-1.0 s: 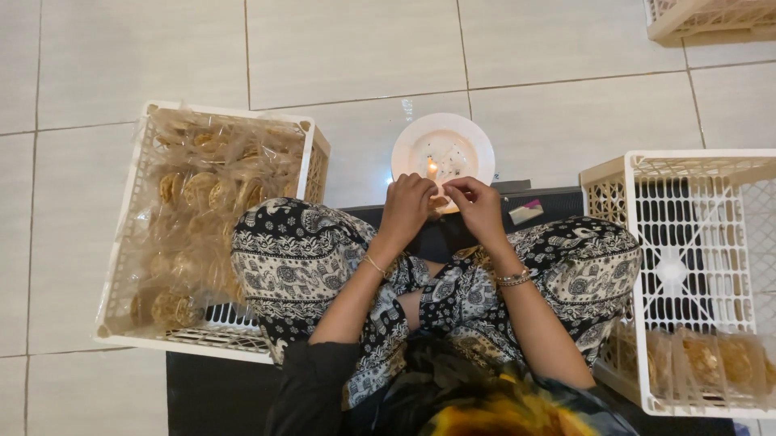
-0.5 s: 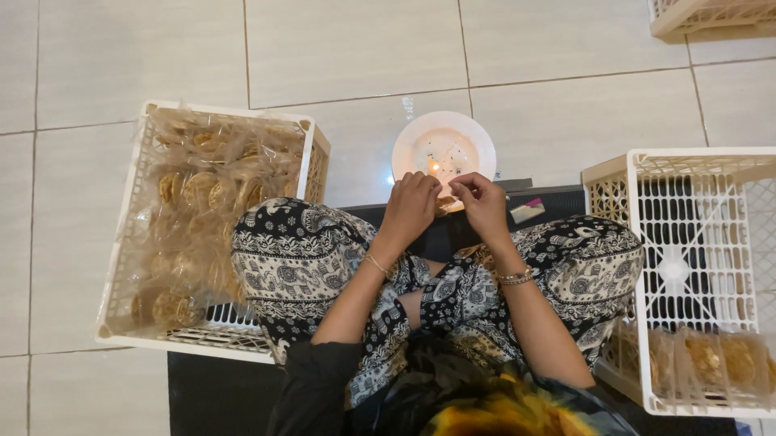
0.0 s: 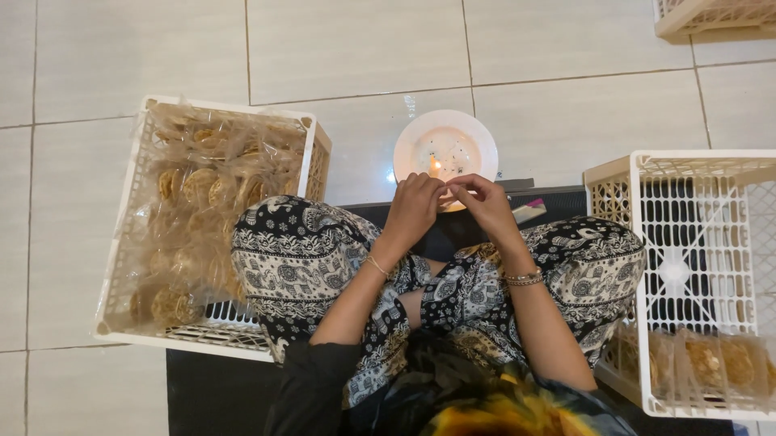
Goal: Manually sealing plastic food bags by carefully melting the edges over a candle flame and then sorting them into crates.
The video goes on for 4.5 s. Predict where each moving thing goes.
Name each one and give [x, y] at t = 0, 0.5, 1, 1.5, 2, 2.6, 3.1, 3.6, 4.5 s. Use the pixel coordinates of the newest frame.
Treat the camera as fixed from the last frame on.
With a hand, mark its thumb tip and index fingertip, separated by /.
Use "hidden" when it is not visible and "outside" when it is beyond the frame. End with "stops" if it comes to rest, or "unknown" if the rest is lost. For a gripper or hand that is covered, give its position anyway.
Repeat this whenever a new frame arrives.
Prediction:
clear plastic bag of round crackers: [447, 201] [454, 205] [453, 203] [452, 204] [444, 204] [439, 206] [445, 208] [441, 204] [430, 203]
left hand: [445, 188]/[442, 191] [448, 188]/[446, 191] [442, 184]/[441, 189] [433, 183]/[432, 187] [422, 187]/[421, 189] [411, 188]/[409, 194] [440, 189]/[436, 188] [432, 184]/[428, 192] [397, 179]/[406, 185]
right hand: [450, 189]/[448, 181] [460, 184]/[456, 185] [474, 177]/[468, 177] [475, 176]/[470, 177] [467, 180]/[463, 180] [458, 185]/[455, 183] [448, 188]/[444, 188] [464, 179]/[455, 173] [458, 181]/[453, 183]

